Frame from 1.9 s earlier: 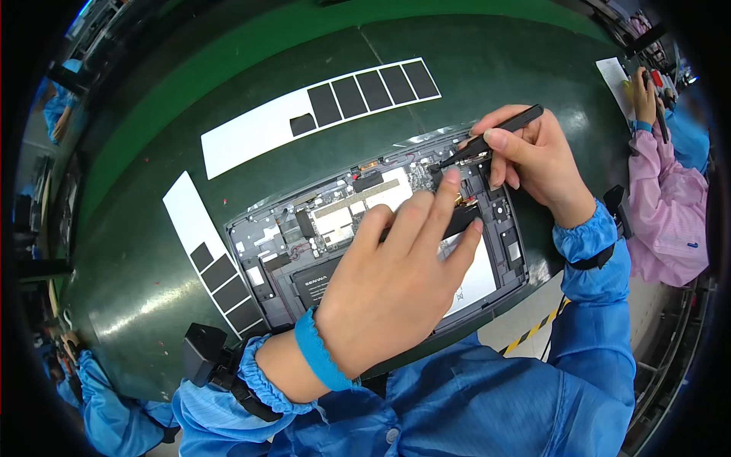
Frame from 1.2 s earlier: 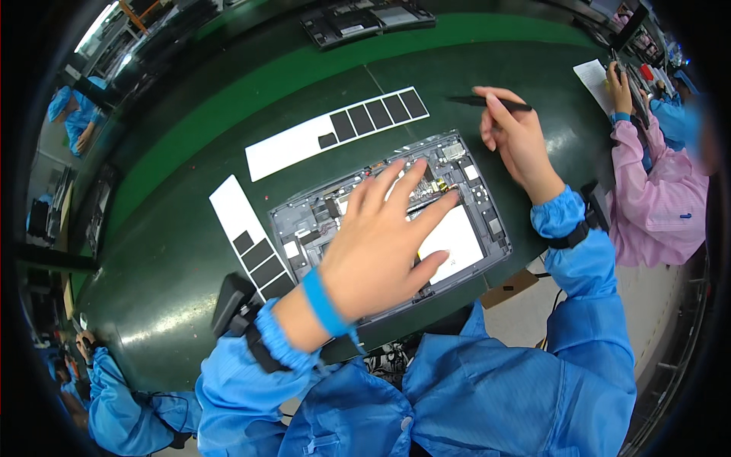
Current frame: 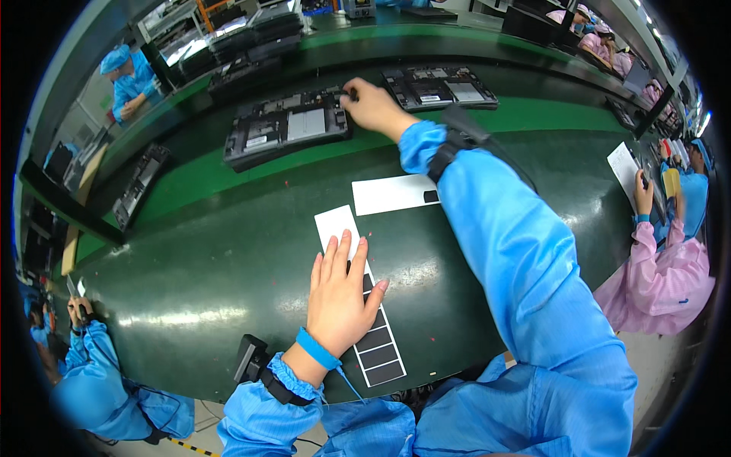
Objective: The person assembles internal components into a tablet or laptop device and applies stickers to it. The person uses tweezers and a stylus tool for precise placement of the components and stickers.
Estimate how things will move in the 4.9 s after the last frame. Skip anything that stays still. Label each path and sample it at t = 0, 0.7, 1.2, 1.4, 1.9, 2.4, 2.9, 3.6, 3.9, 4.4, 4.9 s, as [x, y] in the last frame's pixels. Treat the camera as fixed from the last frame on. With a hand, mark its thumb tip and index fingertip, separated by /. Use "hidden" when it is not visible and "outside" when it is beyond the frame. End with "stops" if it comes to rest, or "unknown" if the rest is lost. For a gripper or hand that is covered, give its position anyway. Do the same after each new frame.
black tweezers: [352, 94] [459, 151] [539, 210] [565, 234] [527, 176] [479, 167] [480, 172] [522, 194] stops
open tablet chassis: [440, 87] [430, 91] [448, 184] [479, 258] [483, 263] stops
small black sticker: [441, 196] [441, 196] [441, 196] [441, 196] [441, 196] [441, 196] [446, 191] [493, 212] stops
left hand: [380, 285]/[360, 241] [384, 287]/[370, 243] [413, 295]/[363, 229] [448, 345]/[425, 279] [455, 248]/[442, 230] [456, 232]/[435, 194] [463, 237]/[440, 194] [468, 201]/[452, 184] [480, 219]/[464, 220] [474, 212]/[462, 222] [475, 208]/[458, 216]
right hand: [342, 98]/[347, 88] [481, 86]/[482, 78] [547, 155]/[543, 138] [556, 239]/[555, 221] [527, 172]/[509, 166] [465, 167]/[462, 170] [468, 172]/[463, 169] [519, 189]/[515, 190] [514, 193]/[507, 192] stops

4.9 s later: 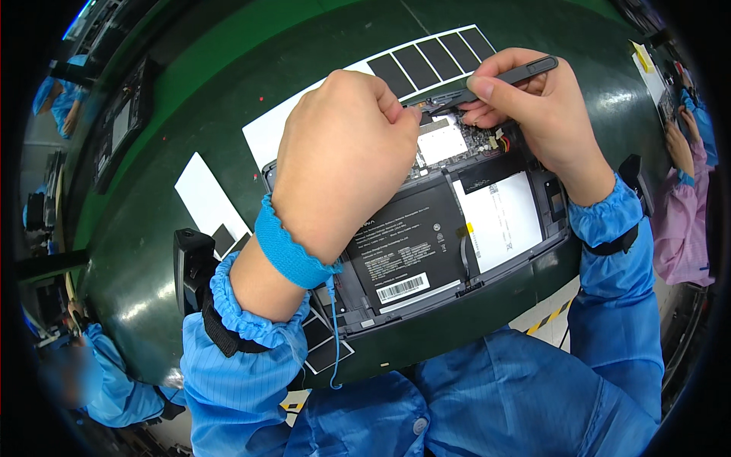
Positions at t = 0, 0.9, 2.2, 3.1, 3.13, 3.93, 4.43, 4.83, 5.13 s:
black tweezers: [493, 85] [491, 86] [260, 173] [253, 187] [253, 187] [451, 107] [441, 111] [440, 115] [446, 113]
small black sticker: hidden hidden [232, 235] [232, 235] [232, 235] [369, 150] stops
left hand: [409, 111]/[381, 129] [418, 116]/[373, 138] [266, 254]/[224, 213] [269, 251]/[225, 214] [268, 250]/[224, 213] [373, 256]/[382, 211] [376, 264]/[395, 222] [408, 269]/[398, 198] [412, 264]/[401, 190]
right hand: [476, 84]/[470, 81] [472, 84]/[468, 85] [233, 196]/[252, 179] [234, 204]/[245, 188] [234, 206]/[243, 188] [432, 107]/[411, 96] [418, 114]/[401, 106] stops

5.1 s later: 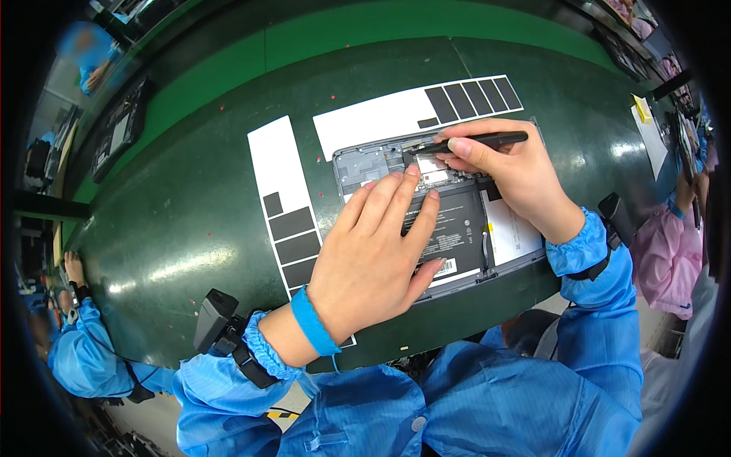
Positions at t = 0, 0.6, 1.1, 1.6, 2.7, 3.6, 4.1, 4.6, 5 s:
black tweezers: [473, 143] [477, 143] [306, 159] [307, 163] [559, 118] [547, 137] [542, 137] [549, 120] [553, 140]
open tablet chassis: [441, 213] [441, 213] [441, 213] [441, 213] [441, 213] [441, 213] [441, 213] [441, 213] [459, 202]
small black sticker: [275, 205] [275, 205] [275, 205] [275, 205] [515, 120] [503, 150] [500, 148] hidden hidden
left hand: [431, 261]/[432, 197] [362, 221]/[357, 189] [304, 216]/[265, 184] [308, 216]/[265, 186] [514, 223]/[519, 167] [516, 238]/[527, 206] [512, 236]/[532, 195] [508, 233]/[525, 169] [367, 229]/[333, 172]
right hand: [457, 140]/[443, 132] [451, 131]/[435, 122] [285, 168]/[298, 161] [287, 170]/[299, 163] [554, 110]/[540, 106] [544, 132]/[527, 127] [540, 130]/[524, 124] [551, 110]/[530, 100] [548, 142]/[542, 130]

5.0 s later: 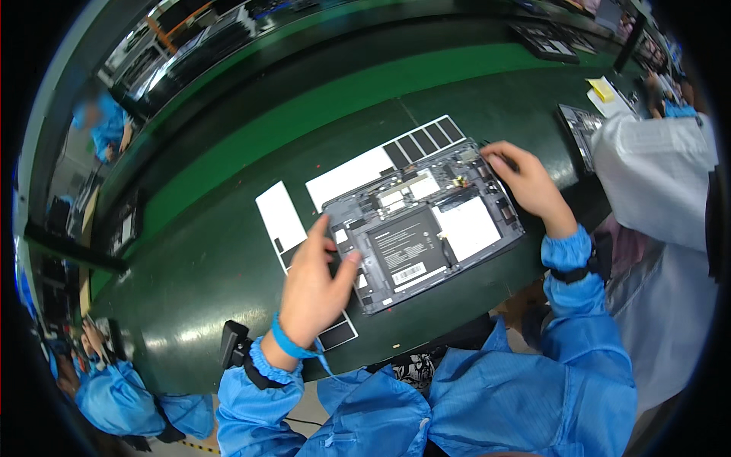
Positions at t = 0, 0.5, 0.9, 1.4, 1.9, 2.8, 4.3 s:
black tweezers: [500, 155] [435, 92] [395, 62] [429, 97] [422, 120] [388, 107] [429, 117]
open tablet chassis: [420, 224] [322, 206] [319, 103] [259, 131] stops
left hand: [354, 256]/[326, 218] [314, 241]/[293, 191] [321, 222]/[301, 191] [319, 218]/[307, 185] [300, 225]/[285, 200] [308, 219]/[282, 197] [295, 223]/[271, 203]
right hand: [495, 158]/[490, 150] [503, 136]/[500, 108] [392, 61]/[394, 51] [420, 101]/[419, 90] [419, 147]/[409, 116] [382, 121]/[377, 102] [422, 139]/[417, 107]

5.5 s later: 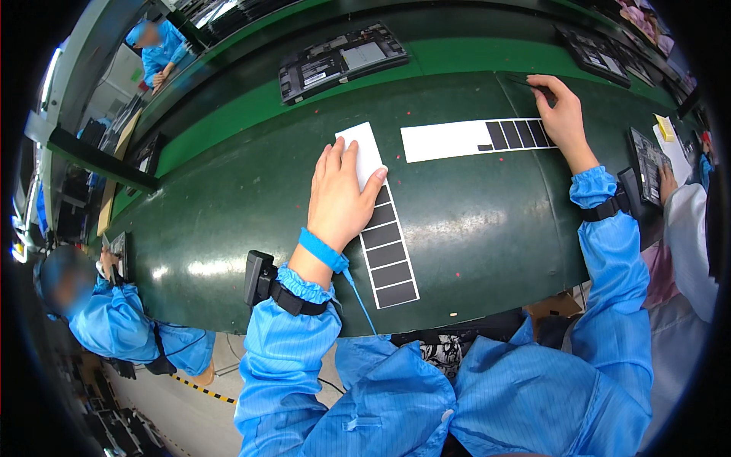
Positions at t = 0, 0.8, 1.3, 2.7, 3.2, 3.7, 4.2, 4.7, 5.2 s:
black tweezers: [532, 86] [533, 88] [547, 80] [523, 72] [517, 78] [508, 90] [514, 78] [515, 86] [510, 91]
left hand: [378, 172]/[349, 143] [378, 174]/[351, 142] [369, 177]/[349, 144] [359, 173]/[346, 141] [354, 169]/[343, 138] unknown
right hand: [537, 89]/[531, 76] [523, 92]/[523, 74] [526, 85]/[531, 92] [524, 85]/[529, 80] [520, 87]/[531, 86] [512, 92]/[516, 102] [517, 86]/[521, 86] [514, 92]/[524, 91] [511, 97]/[513, 98]

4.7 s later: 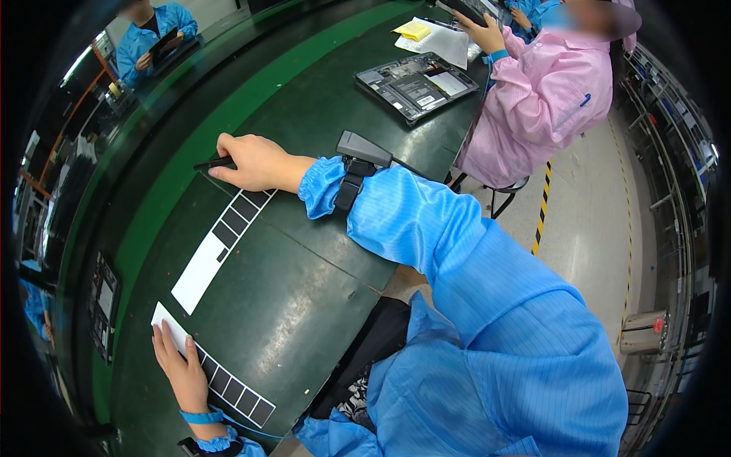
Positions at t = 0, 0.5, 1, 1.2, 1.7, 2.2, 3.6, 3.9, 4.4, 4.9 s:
black tweezers: [216, 163] [220, 168] [222, 172] [224, 169] [226, 170] [225, 160] [220, 154] [223, 164] [225, 163] [231, 165]
right hand: [217, 173]/[228, 156] [221, 176]/[230, 167] [228, 178]/[235, 174] [227, 175]/[236, 172] [222, 181]/[241, 171] [222, 174]/[237, 162] [226, 163]/[230, 154] [229, 169]/[232, 157] [230, 169]/[238, 156] [226, 172]/[243, 157]

